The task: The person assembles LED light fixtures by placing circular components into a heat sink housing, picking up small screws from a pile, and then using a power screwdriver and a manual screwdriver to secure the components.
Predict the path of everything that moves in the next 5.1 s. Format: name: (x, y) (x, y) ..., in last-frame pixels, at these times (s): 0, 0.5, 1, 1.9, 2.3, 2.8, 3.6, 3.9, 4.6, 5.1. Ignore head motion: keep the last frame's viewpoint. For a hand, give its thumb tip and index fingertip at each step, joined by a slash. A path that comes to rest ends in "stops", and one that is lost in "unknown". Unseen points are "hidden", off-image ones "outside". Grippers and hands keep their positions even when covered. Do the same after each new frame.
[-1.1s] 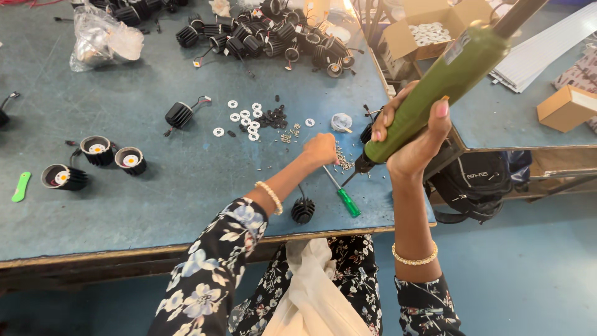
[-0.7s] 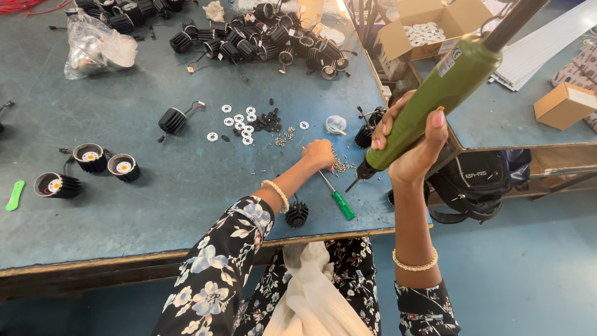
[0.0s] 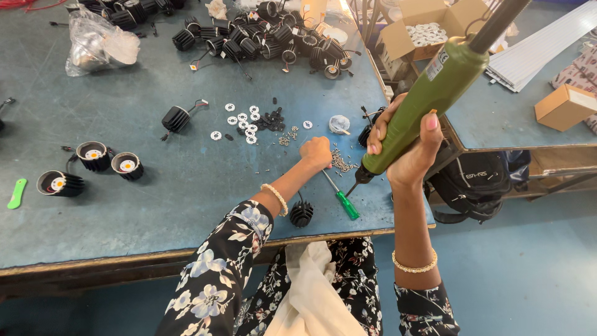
green power screwdriver: (424, 105) (422, 106) (434, 95) (405, 98) (396, 103) (372, 120) (366, 123) (362, 125) (361, 131) (359, 129)
small metal screw: hidden hidden (315, 190) (310, 191) (309, 195) (309, 205) hidden hidden hidden hidden
left hand: (328, 161)/(325, 154) (338, 146)/(335, 145) (320, 196)/(317, 179) (313, 194)/(306, 177) (312, 198)/(307, 178) (285, 223)/(307, 195) (298, 222)/(303, 200) (309, 229)/(304, 208) stops
right hand: (438, 117)/(394, 112) (443, 118)/(392, 117) (461, 121)/(396, 113) (421, 121)/(367, 114) (408, 127)/(359, 120) (380, 135)/(346, 132) (371, 135)/(340, 133) (365, 139)/(337, 133) (361, 150)/(336, 140) (359, 147)/(333, 140)

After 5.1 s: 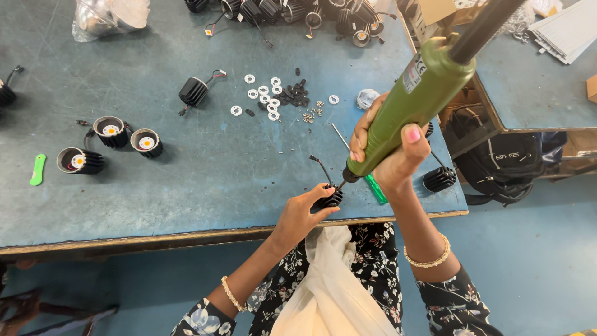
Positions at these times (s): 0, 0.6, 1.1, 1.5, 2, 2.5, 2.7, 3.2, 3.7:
green power screwdriver: (409, 106) (418, 106) (414, 102) (414, 106) (405, 110) (393, 108) (424, 103) (425, 106) (417, 118)
left hand: (336, 210)/(329, 190) (337, 210)/(329, 191) (338, 210)/(321, 185) (338, 209)/(322, 185) (340, 210)/(320, 179) stops
right hand: (412, 128)/(374, 118) (426, 126)/(383, 117) (423, 123)/(377, 116) (423, 126)/(377, 120) (415, 130)/(372, 118) (407, 127)/(365, 113) (436, 125)/(387, 118) (438, 126)/(392, 116) (370, 141)/(374, 135)

